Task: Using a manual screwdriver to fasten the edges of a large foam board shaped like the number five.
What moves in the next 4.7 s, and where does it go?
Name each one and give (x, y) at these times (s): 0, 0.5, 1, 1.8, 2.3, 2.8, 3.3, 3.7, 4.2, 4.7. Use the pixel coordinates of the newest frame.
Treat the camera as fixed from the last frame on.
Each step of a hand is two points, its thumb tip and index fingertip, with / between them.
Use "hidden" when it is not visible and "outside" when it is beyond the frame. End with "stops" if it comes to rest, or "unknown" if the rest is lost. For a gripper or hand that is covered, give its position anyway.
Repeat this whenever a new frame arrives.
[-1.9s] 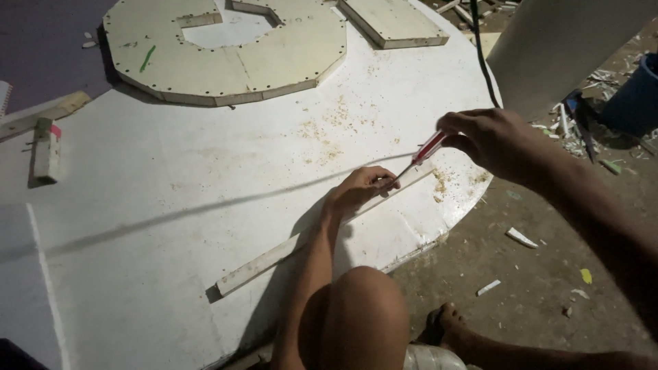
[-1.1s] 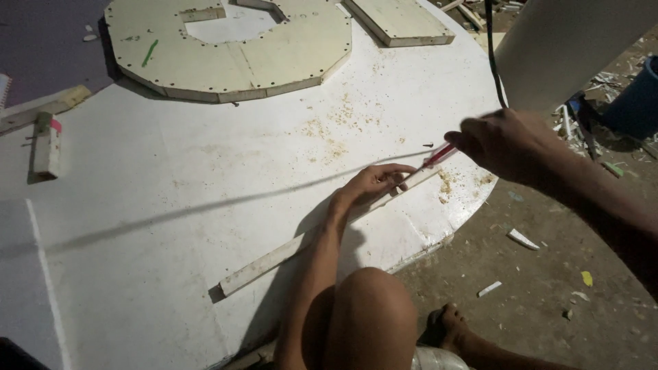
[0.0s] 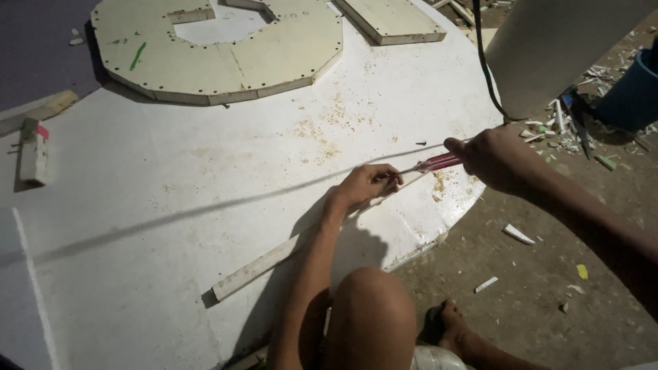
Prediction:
red-handled screwdriver: (432, 164) (442, 149) (431, 157) (425, 156) stops
right hand: (452, 146)/(465, 166) (468, 138)/(468, 135) (457, 151)/(455, 144) (442, 145)/(447, 147) (444, 151)/(433, 138) (450, 151)/(438, 137) (438, 156)/(439, 154) (443, 162)/(432, 146) (450, 164)/(440, 148) (445, 157)/(434, 138)

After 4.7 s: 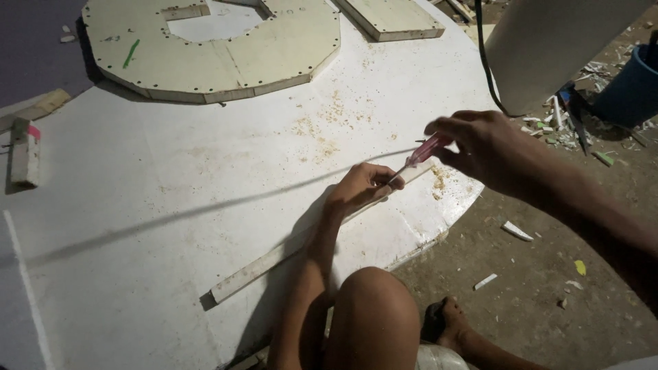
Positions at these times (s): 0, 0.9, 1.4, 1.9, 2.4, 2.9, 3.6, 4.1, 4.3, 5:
red-handled screwdriver: (419, 154) (419, 162) (422, 152) (418, 147) (422, 144) (424, 144) (420, 140) (416, 144) (418, 143) (419, 151)
left hand: (394, 192)/(402, 184) (395, 193)/(403, 184) (207, 269)/(179, 255) (21, 366)/outside outside outside outside outside outside outside
right hand: (441, 153)/(429, 133) (435, 153)/(437, 144) (444, 151)/(433, 137) (437, 133)/(434, 120) (442, 127)/(440, 114) (442, 129)/(438, 116) (441, 126)/(437, 113) (436, 126)/(433, 117) (433, 133)/(431, 116) (436, 146)/(433, 126)

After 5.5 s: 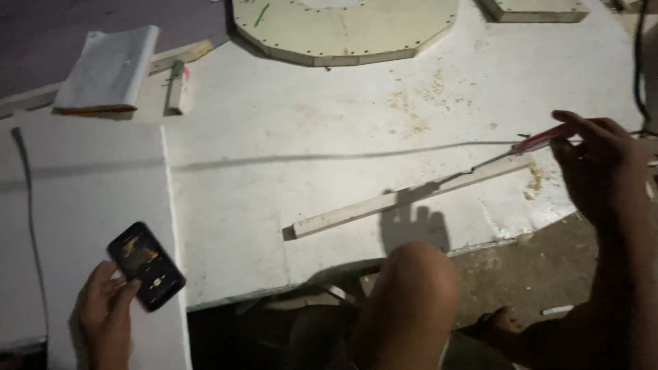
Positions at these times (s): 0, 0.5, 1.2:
left hand: (134, 291)/(111, 267) (144, 282)/(108, 262) (122, 276)/(102, 263)

